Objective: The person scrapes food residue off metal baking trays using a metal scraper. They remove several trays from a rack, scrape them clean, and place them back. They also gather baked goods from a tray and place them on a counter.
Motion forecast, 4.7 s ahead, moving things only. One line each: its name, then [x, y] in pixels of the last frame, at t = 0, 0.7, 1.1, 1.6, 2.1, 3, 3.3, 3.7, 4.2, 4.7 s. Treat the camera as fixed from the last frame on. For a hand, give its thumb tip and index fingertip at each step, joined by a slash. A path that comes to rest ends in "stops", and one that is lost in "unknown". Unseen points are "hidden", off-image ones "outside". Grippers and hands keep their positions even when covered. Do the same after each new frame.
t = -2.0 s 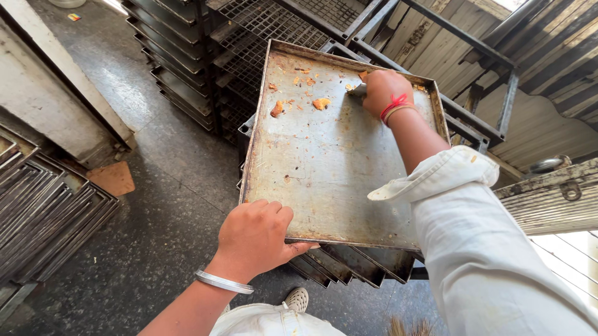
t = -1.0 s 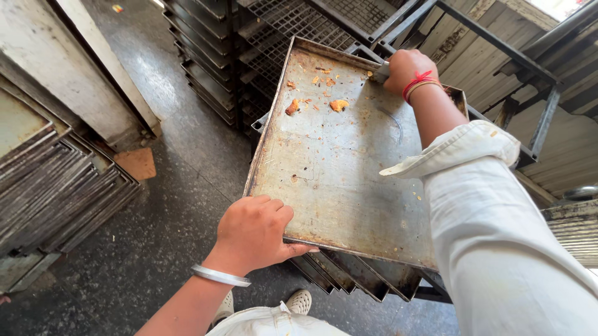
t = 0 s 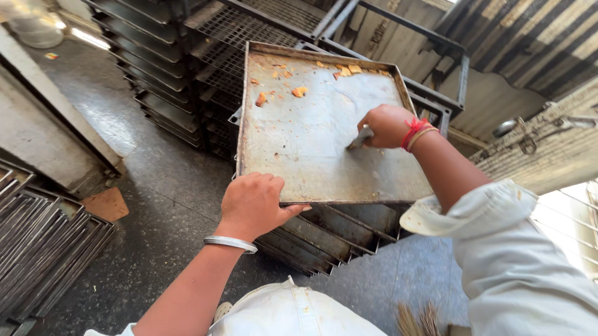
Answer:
metal baking tray with crumbs: [325, 131] [330, 128] [332, 125] [326, 129] [330, 126] [314, 116] [314, 119] [326, 109] [337, 112] [329, 127]
flat metal scraper: [360, 139] [323, 154] [317, 91] [309, 57] [314, 81] [294, 124] [291, 80] [284, 42] [309, 108] [280, 181]
left hand: [308, 208]/[273, 196] [311, 210]/[278, 197] [313, 208]/[281, 196] [315, 210]/[279, 198] [312, 207]/[277, 194] [308, 198]/[278, 149] [314, 200]/[283, 146] [317, 184]/[278, 133] [296, 163]/[265, 120] [270, 94]/[241, 71]
right hand: [366, 147]/[363, 135] [337, 155]/[331, 147] [324, 99]/[329, 91] [316, 67]/[321, 57] [321, 91]/[328, 79] [302, 130]/[303, 123] [301, 85]/[306, 77] [295, 52]/[299, 46] [317, 112]/[319, 104] [295, 186]/[289, 180]

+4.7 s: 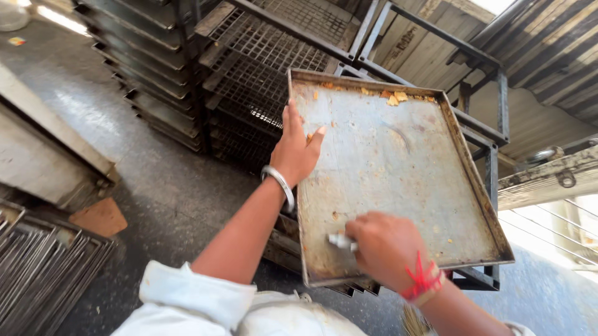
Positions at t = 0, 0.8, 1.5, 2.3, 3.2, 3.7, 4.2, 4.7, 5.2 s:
metal baking tray with crumbs: [388, 173] [381, 176] [392, 175] [396, 166] [394, 173] [376, 172] [380, 177] [368, 173] [383, 183]
flat metal scraper: [341, 242] [337, 131] [313, 229] [316, 140] [304, 70] [374, 68] [333, 134] [392, 173] [477, 230]
left hand: [320, 131]/[285, 102] [314, 134]/[285, 105] [296, 110]/[287, 104] [294, 105]/[306, 111] [315, 158]/[298, 126] [298, 157]/[291, 124] [295, 153]/[288, 125] [291, 154]/[281, 126] [311, 235]/[298, 191]
right hand: [360, 249]/[352, 242] [347, 139]/[349, 129] [330, 231]/[329, 229] [327, 147]/[330, 142] [313, 83]/[318, 75] [380, 83]/[385, 75] [338, 142]/[348, 134] [389, 173]/[409, 170] [460, 226]/[489, 220]

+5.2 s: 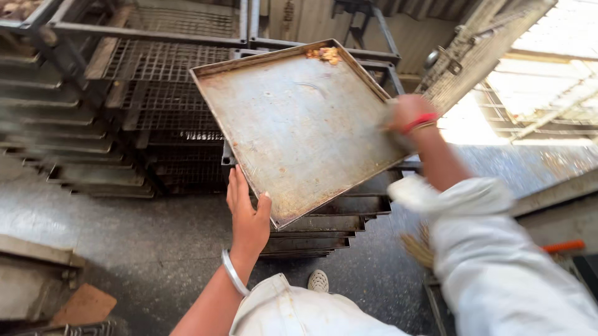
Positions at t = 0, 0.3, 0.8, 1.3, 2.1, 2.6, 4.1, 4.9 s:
metal baking tray with crumbs: [299, 126] [326, 127] [342, 174] [501, 211] outside [467, 324] [302, 240] hidden
flat metal scraper: [392, 126] [308, 186] [444, 241] outside outside outside [387, 284] [381, 274]
left hand: [266, 197]/[237, 169] [287, 206]/[258, 167] [272, 223]/[279, 213] [418, 243]/[429, 228] outside outside/[365, 332] [226, 264]/[238, 275] [269, 239]/[275, 244]
right hand: [379, 130]/[397, 114] [323, 189]/[328, 189] [432, 236]/[448, 235] outside outside outside [390, 269]/[383, 266] [395, 267]/[391, 260]

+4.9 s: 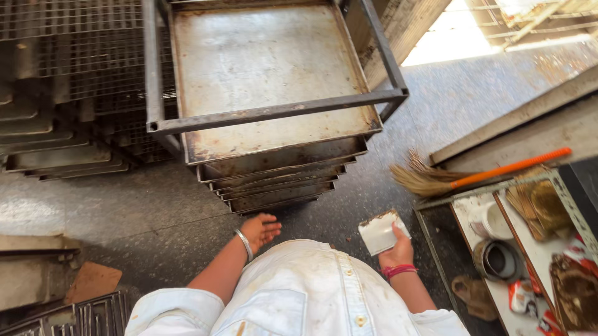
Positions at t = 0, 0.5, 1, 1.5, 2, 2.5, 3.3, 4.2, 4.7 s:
flat metal scraper: [381, 232] [418, 211] [424, 221] [466, 248] [464, 265] [446, 257] [438, 226] [434, 154] [461, 161]
metal baking tray for pastries: hidden [277, 177] [280, 181] [294, 218] [318, 311] [276, 311] [252, 91] [279, 116] [244, 113]
light golden puff pastry: hidden hidden hidden [337, 218] [393, 321] [388, 328] [322, 72] [338, 79] [329, 63]
golden puff pastry: hidden hidden hidden [362, 218] [425, 320] [418, 302] [369, 71] [387, 79] [370, 61]
two-tone brown puff pastry: hidden hidden hidden [344, 197] [402, 302] [396, 293] [333, 47] [346, 56] [337, 39]
browned puff pastry: hidden hidden hidden hidden [373, 252] [346, 218] [311, 7] [325, 25] [318, 12]
browned puff pastry: hidden hidden hidden hidden [360, 282] [329, 270] [286, 33] [303, 49] [292, 33]
browned puff pastry: hidden hidden hidden hidden [357, 258] [320, 232] outside [295, 21] [289, 4]
browned puff pastry: hidden hidden hidden hidden [368, 249] [337, 213] outside [309, 10] outside
small golden puff pastry: hidden hidden hidden hidden [380, 245] [356, 205] outside [324, 6] outside
left hand: [267, 216]/[273, 219] [262, 170]/[269, 173] [261, 185]/[269, 190] [289, 272]/[295, 268] outside outside [280, 192]/[287, 186] [320, 200]/[339, 192] [285, 190]/[298, 184]
right hand: [395, 225]/[389, 218] [433, 206]/[427, 199] [439, 216]/[432, 209] [473, 232]/[462, 224] [465, 245]/[454, 239] [447, 237]/[435, 231] [441, 197]/[432, 193] [449, 142]/[440, 135] [476, 150]/[467, 145]

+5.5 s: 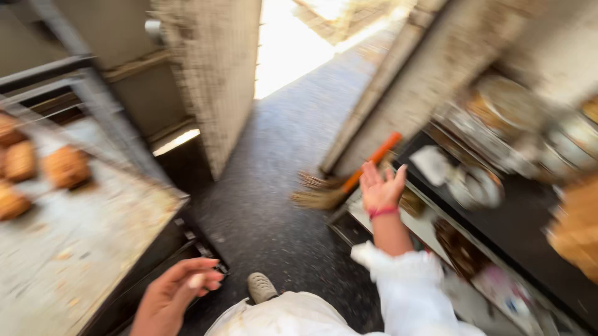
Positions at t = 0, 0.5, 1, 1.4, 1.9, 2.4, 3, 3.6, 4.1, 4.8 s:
metal baking tray for pastries: [56, 233] [56, 233] [44, 258] [34, 260] [29, 265] [7, 276] outside outside outside outside
light golden puff pastry: [9, 203] [9, 203] [9, 203] outside outside stops
golden puff pastry: [66, 168] [66, 168] outside outside outside stops
two-tone brown puff pastry: [14, 161] [14, 161] [14, 161] [14, 161] [10, 218] outside stops
browned puff pastry: [49, 134] [50, 137] [50, 137] [50, 137] [50, 137] [50, 137] [60, 179] [28, 299] outside outside
browned puff pastry: [0, 180] [1, 184] [1, 184] [1, 184] [1, 184] [1, 184] [1, 184] [1, 184] outside [91, 244]
left hand: [198, 276]/[212, 265] outside/[105, 327] outside outside outside outside outside outside outside outside
right hand: [407, 167]/[388, 166] [221, 151]/[207, 148] [70, 224]/outside [33, 295]/outside [67, 185]/[18, 204] [62, 227]/[37, 223] [68, 197]/[29, 193] [108, 254]/[71, 244] outside [128, 296]/[105, 287]

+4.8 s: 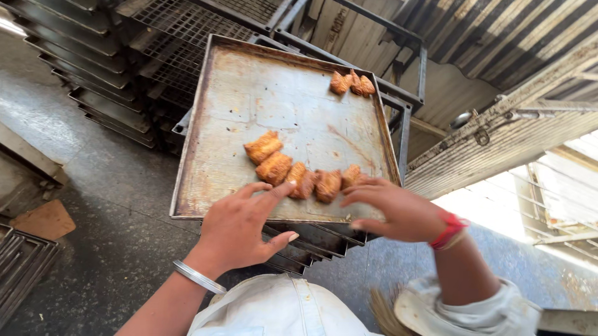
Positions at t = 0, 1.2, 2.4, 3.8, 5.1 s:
browned puff pastry: [353, 177] [348, 175] [304, 165] stops
browned puff pastry: [340, 83] [340, 83] [342, 86] [329, 175] [329, 175]
browned puff pastry: [355, 82] [355, 82] hidden [374, 172] [335, 180]
small golden puff pastry: [366, 86] [366, 86] [366, 86] [366, 86] [375, 155]
left hand: [294, 236]/[292, 180] [290, 235]/[290, 186] [297, 232]/[284, 179] [297, 227]/[282, 176] [305, 227]/[284, 173]
right hand: [355, 226]/[346, 206] [337, 199]/[337, 147] [337, 99]/[343, 76] [365, 196]/[368, 174] [375, 191]/[372, 162]

